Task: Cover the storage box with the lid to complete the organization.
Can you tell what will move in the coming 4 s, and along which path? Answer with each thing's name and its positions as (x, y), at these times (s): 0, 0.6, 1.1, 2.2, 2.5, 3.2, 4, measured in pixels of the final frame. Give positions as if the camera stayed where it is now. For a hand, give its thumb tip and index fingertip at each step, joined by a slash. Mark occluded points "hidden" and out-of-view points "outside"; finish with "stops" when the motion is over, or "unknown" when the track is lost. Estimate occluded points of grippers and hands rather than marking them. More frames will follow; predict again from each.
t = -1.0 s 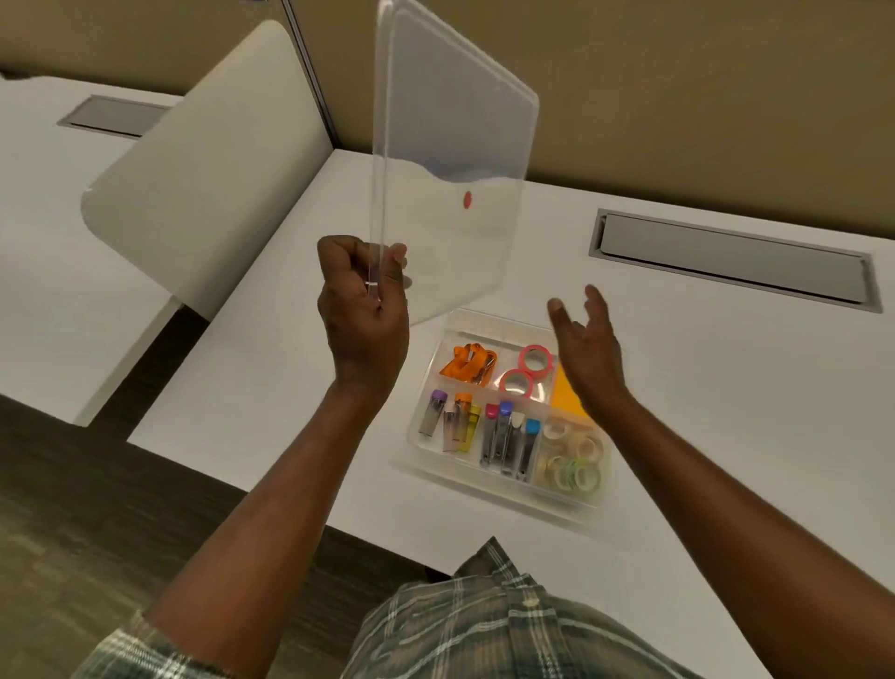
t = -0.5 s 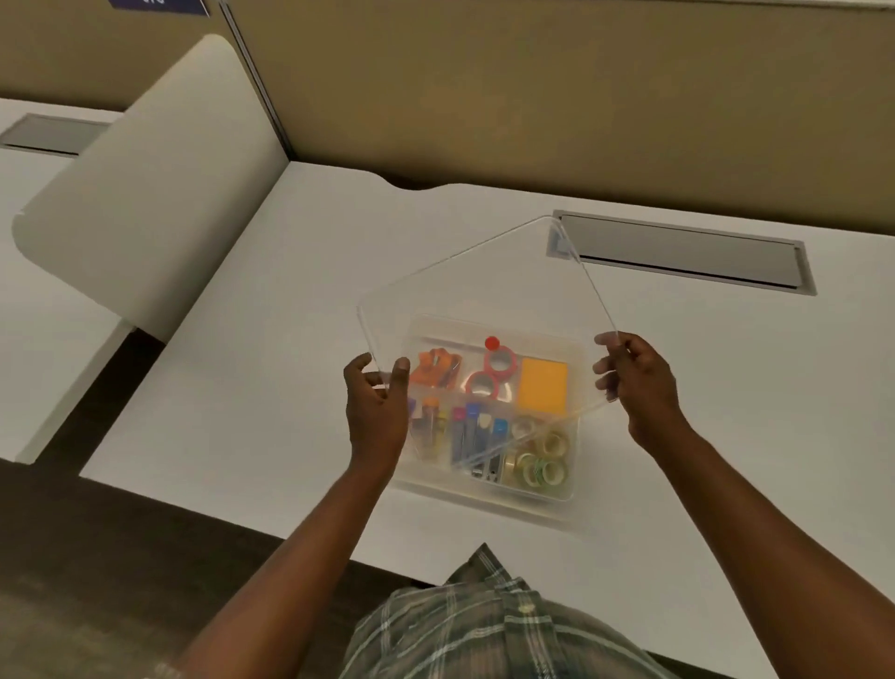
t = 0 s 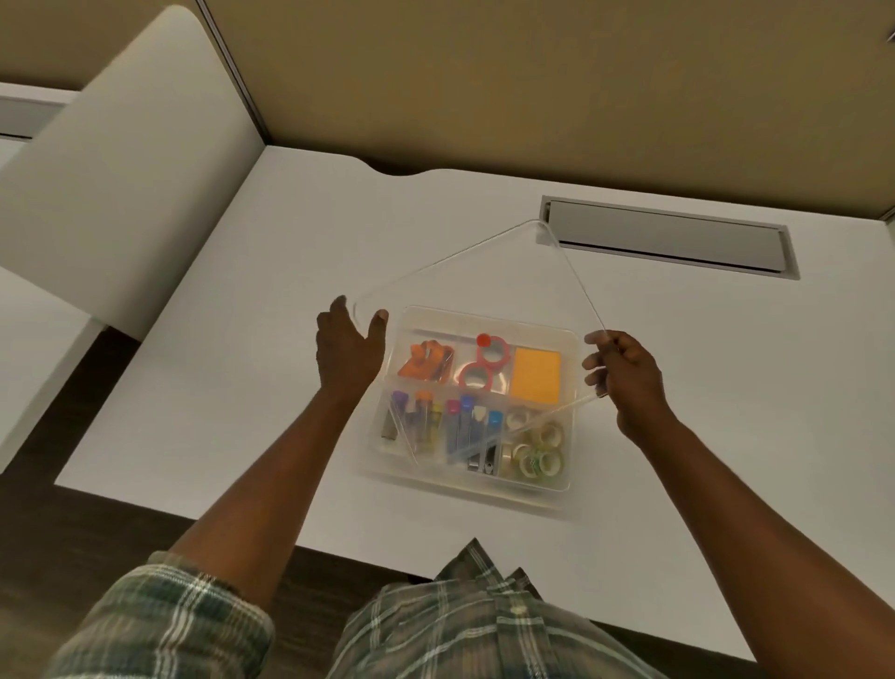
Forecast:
clear plastic lid with red sticker: (482, 340) (478, 367) (477, 396) (478, 389) (477, 392) (478, 387) (394, 353)
clear storage box of stationery: (477, 406) (477, 406) (477, 406) (477, 406) (477, 406) (477, 406) (401, 371)
left hand: (384, 314)/(348, 305) (375, 376)/(382, 389) (369, 401)/(371, 401) (391, 306)/(398, 337) (403, 295)/(408, 334) (441, 414)/(392, 377) (415, 406)/(361, 365)
right hand: (605, 340)/(587, 343) (579, 408)/(579, 405) (574, 448)/(574, 437) (577, 322)/(571, 349) (571, 322)/(563, 345) (522, 426)/(574, 400) (439, 392)/(485, 352)

